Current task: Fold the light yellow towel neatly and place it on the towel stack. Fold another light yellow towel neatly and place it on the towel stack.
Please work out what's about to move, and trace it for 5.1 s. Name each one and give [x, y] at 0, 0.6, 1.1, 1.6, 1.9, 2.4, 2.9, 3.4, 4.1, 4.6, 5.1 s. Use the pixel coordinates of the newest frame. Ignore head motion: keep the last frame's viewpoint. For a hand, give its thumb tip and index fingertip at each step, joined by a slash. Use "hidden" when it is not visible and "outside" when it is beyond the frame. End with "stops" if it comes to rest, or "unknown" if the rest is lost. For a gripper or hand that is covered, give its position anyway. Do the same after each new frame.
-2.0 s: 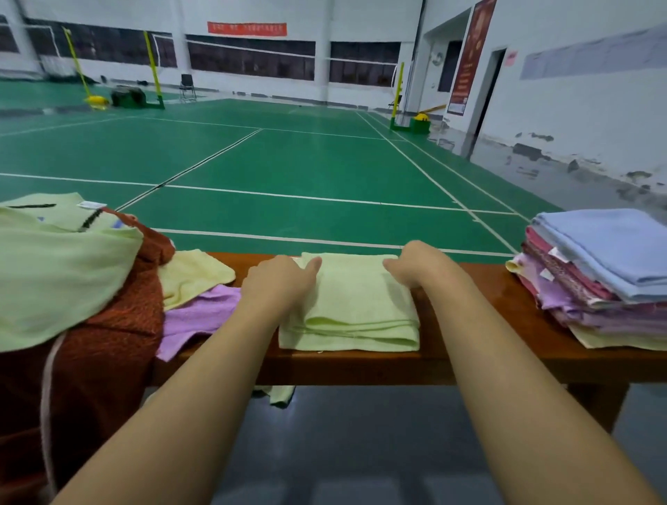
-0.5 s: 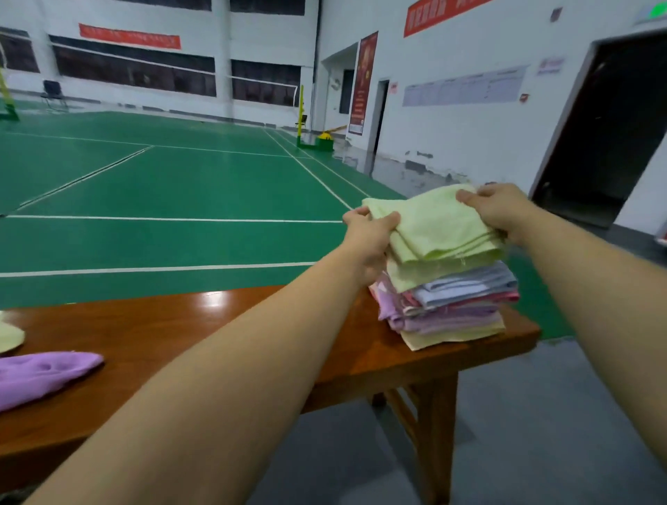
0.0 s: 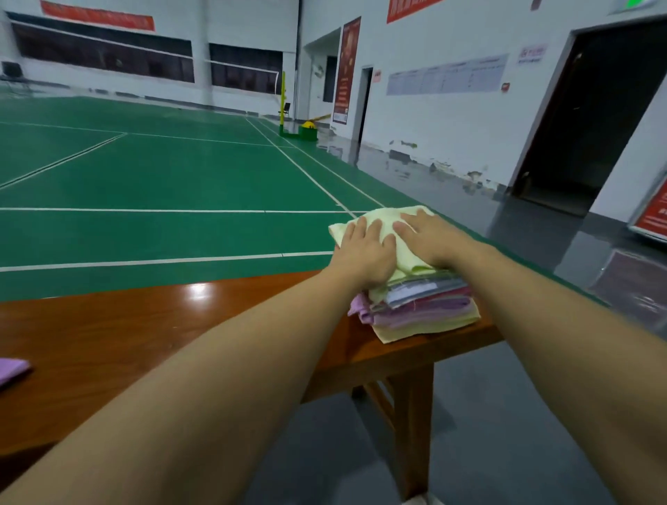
light yellow towel: [396, 242] [417, 234] stops
light yellow striped towel: outside outside outside outside outside outside [69, 343] [74, 317] [102, 208] [115, 341] [97, 379]
left hand: [389, 234]/[373, 220] [164, 262]/[152, 245] outside outside outside outside [1, 280]/outside outside outside outside outside
right hand: [395, 223]/[401, 216] [195, 242]/[211, 224] outside outside outside [107, 198]/[144, 220] [220, 231]/[264, 244] [250, 207]/[270, 235] [267, 157]/[305, 198] [297, 327]/[334, 371] [316, 300]/[337, 348]

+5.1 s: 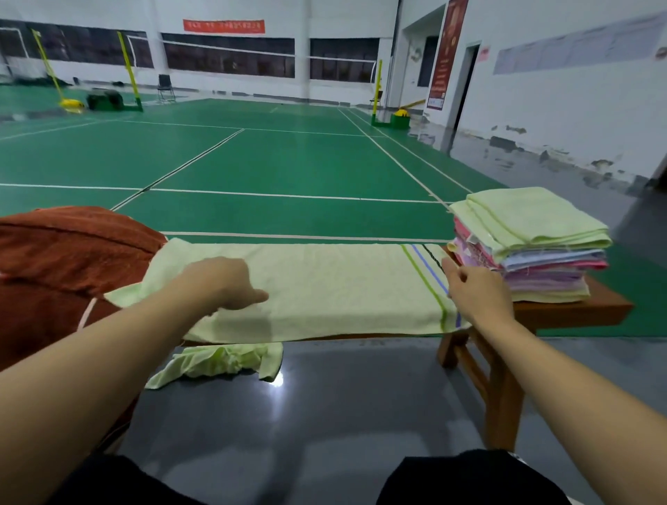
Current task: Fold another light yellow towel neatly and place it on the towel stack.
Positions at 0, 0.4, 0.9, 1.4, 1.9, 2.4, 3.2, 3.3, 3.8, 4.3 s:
light yellow striped towel: [307, 289] [288, 292] [289, 296] [262, 287] [269, 291] [223, 296] [247, 295] [245, 294] [248, 279] [261, 228]
left hand: [268, 293]/[229, 298] [444, 280]/[443, 277] [453, 279]/[449, 275] [395, 255]/[399, 259] [272, 235]/[272, 243] [152, 266]/[152, 279] [197, 254]/[165, 264] [192, 248]/[162, 260] [177, 219]/[147, 218] [181, 172]/[185, 169]
right hand: [446, 258]/[457, 296] [419, 232]/[425, 235] [420, 248]/[439, 251] [397, 219]/[403, 228] [289, 196]/[299, 199] [168, 216]/[190, 214] [306, 261]/[328, 268] [303, 268]/[329, 269] [312, 239]/[323, 234] [347, 180]/[351, 177]

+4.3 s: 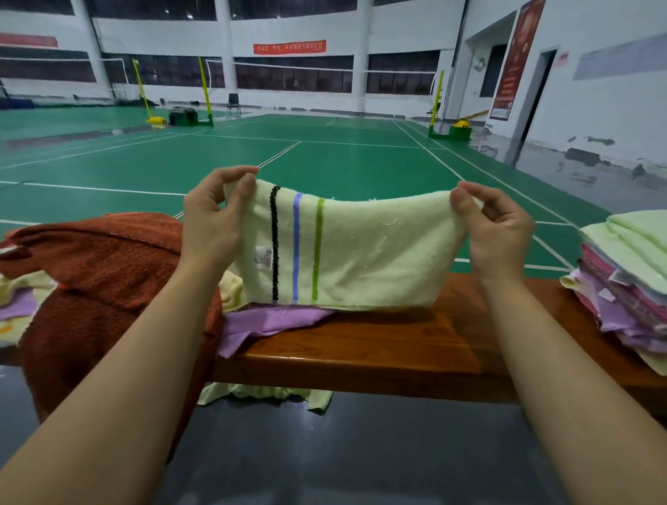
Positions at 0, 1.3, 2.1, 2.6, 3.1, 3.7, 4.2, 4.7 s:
light yellow striped towel: [346, 250] [402, 316] [452, 308] [402, 313] [411, 307] [544, 234] outside outside
left hand: [252, 176]/[257, 173] [391, 301]/[381, 297] [419, 285]/[397, 261] [340, 263]/[329, 282] [386, 280]/[363, 283] [487, 222]/[474, 229] outside/[610, 197] outside/[659, 218]
right hand: [457, 190]/[461, 187] [472, 301]/[473, 297] [487, 241]/[488, 227] [375, 244]/[376, 245] [436, 282]/[460, 294] [574, 183]/[579, 186] outside outside

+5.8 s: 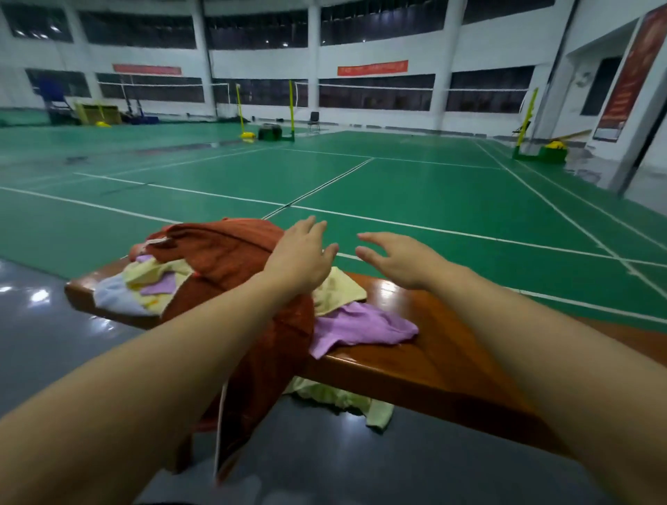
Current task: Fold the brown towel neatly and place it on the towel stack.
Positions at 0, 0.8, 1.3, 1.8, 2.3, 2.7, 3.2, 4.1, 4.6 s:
brown towel with white trim: [255, 312] [257, 307] [488, 370] [543, 408] [539, 418] [520, 424] [454, 373] [421, 340] [416, 339]
left hand: [335, 243]/[319, 219] [290, 201]/[282, 219] [388, 283]/[377, 276] [507, 375]/[476, 363] [483, 366]/[470, 367] [496, 332]/[493, 352] [475, 269]/[474, 279] [366, 259]/[343, 274] [328, 259]/[295, 273]
right hand: [357, 250]/[359, 236] [333, 221]/[336, 237] [546, 253]/[552, 275] [578, 290]/[593, 316] [494, 320]/[481, 317] [529, 324]/[539, 352] [477, 289]/[472, 306] [574, 301]/[613, 302] [601, 257]/[591, 282]

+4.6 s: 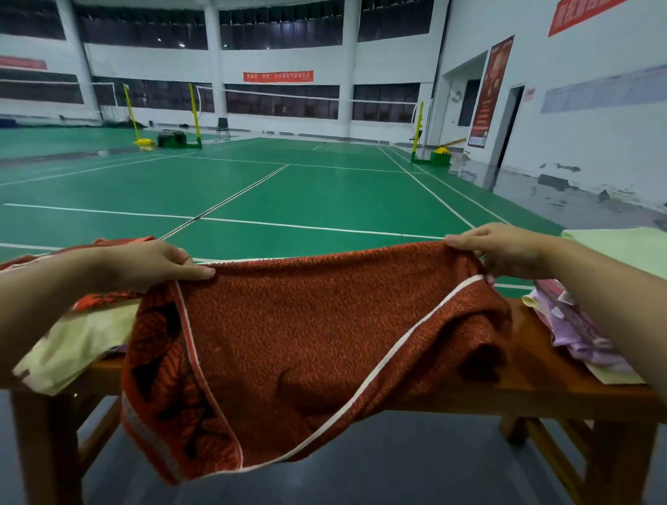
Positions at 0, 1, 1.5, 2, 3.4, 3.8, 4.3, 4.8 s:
brown towel with white trim: [307, 338] [359, 223] [358, 316] [367, 348] [332, 354] [294, 350] [230, 346] [264, 342]
left hand: [216, 273]/[185, 292] [254, 200]/[227, 216] unknown
right hand: [443, 246]/[443, 266] [468, 235]/[493, 239] [468, 380]/[502, 367] [490, 304]/[515, 333] [390, 248]/[394, 238] [256, 248]/[273, 231] [185, 242]/[193, 247] [324, 260]/[336, 274]

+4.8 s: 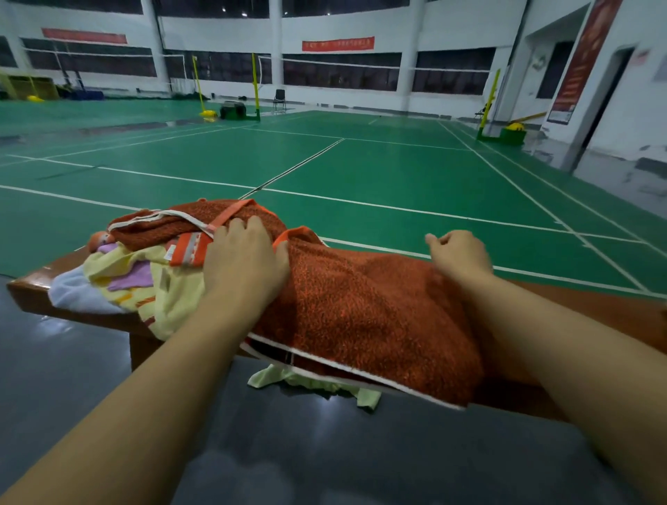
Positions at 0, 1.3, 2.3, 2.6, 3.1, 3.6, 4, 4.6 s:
brown towel with white trim: [365, 318] [443, 281] [493, 254] [466, 316] [483, 316] [539, 320] [491, 321] [465, 315]
left hand: [285, 241]/[258, 241] [371, 209]/[361, 188] [411, 193]/[413, 155] [392, 275]/[377, 246] [480, 299]/[461, 276] [530, 311]/[521, 288] [403, 244]/[401, 246] [448, 282]/[407, 285]
right hand: [429, 236]/[437, 253] [542, 245]/[548, 229] [597, 231]/[614, 198] [544, 310]/[552, 282] [570, 313]/[558, 298] [612, 272]/[605, 255] [470, 259]/[464, 242] [482, 279]/[507, 297]

